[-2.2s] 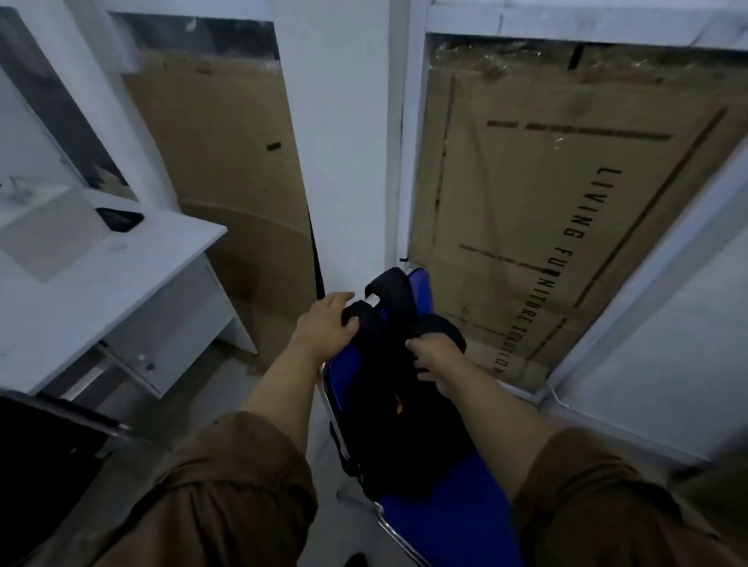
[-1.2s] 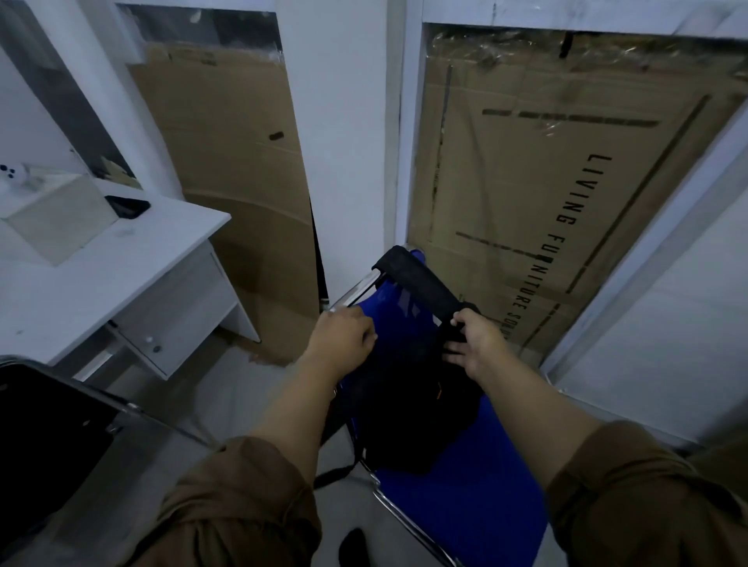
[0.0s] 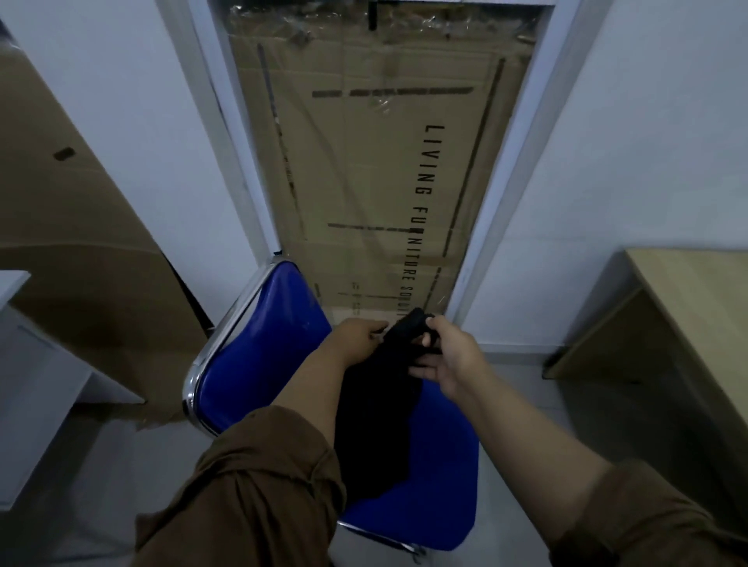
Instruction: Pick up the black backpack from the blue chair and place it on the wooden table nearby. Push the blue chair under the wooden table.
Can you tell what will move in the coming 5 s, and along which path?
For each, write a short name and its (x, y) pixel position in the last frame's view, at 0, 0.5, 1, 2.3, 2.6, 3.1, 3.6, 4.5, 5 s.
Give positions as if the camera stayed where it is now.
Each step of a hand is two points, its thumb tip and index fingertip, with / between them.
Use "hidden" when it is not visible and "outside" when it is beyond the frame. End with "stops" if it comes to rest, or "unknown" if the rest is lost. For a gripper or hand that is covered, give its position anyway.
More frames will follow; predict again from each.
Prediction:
black backpack: (379, 415) (420, 385) (631, 385) hidden outside outside outside outside outside
left hand: (380, 338)/(390, 327) (457, 299)/(462, 321) (702, 322)/(691, 323) unknown
right hand: (422, 323)/(415, 331) (515, 281)/(503, 294) outside unknown

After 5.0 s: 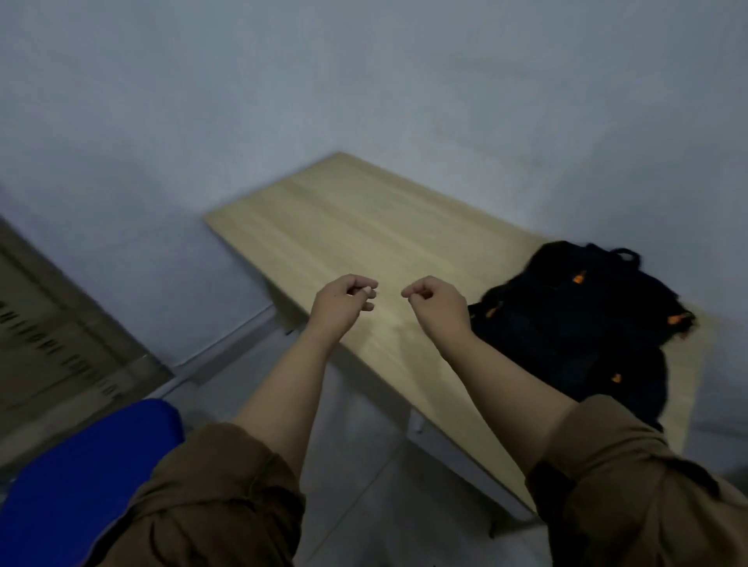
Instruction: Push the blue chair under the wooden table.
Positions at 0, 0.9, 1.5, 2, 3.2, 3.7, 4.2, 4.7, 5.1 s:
blue chair with chrome frame: (88, 479) (88, 479) (88, 479) outside (12, 459) (54, 420) (81, 394) (164, 334) (202, 312)
left hand: (364, 292)/(375, 289) outside outside outside outside (18, 379)/(34, 346) (50, 353)/(68, 325) (141, 301)/(156, 286) (184, 271)/(191, 256)
right hand: (417, 298)/(399, 295) outside outside outside outside (18, 440)/(38, 393) (58, 431)/(40, 372) (148, 363)/(137, 312) (198, 335)/(190, 285)

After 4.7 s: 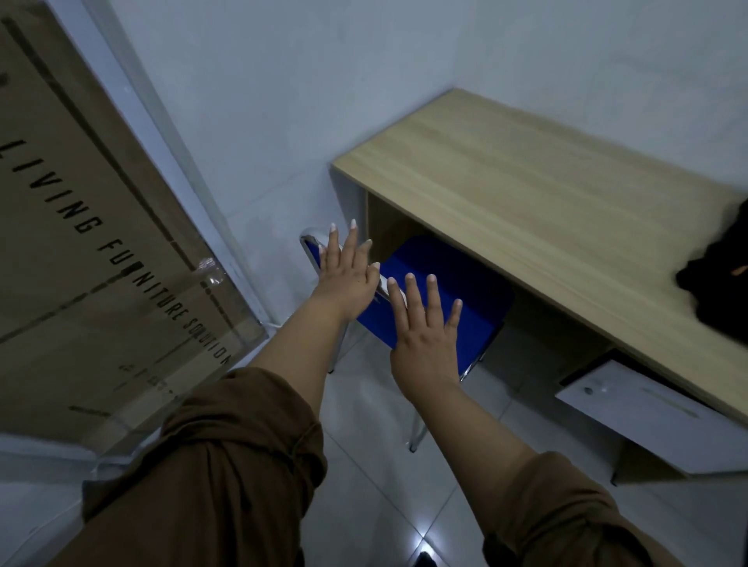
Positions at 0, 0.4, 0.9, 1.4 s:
blue chair with chrome frame: (409, 304) (416, 291) (426, 286) (434, 289)
left hand: (371, 266)/(363, 247) (399, 230)/(388, 211) (434, 206)/(423, 187) (445, 203)/(435, 186)
right hand: (405, 337)/(398, 279) (436, 304)/(428, 246) (467, 277)/(454, 219) (478, 272)/(463, 216)

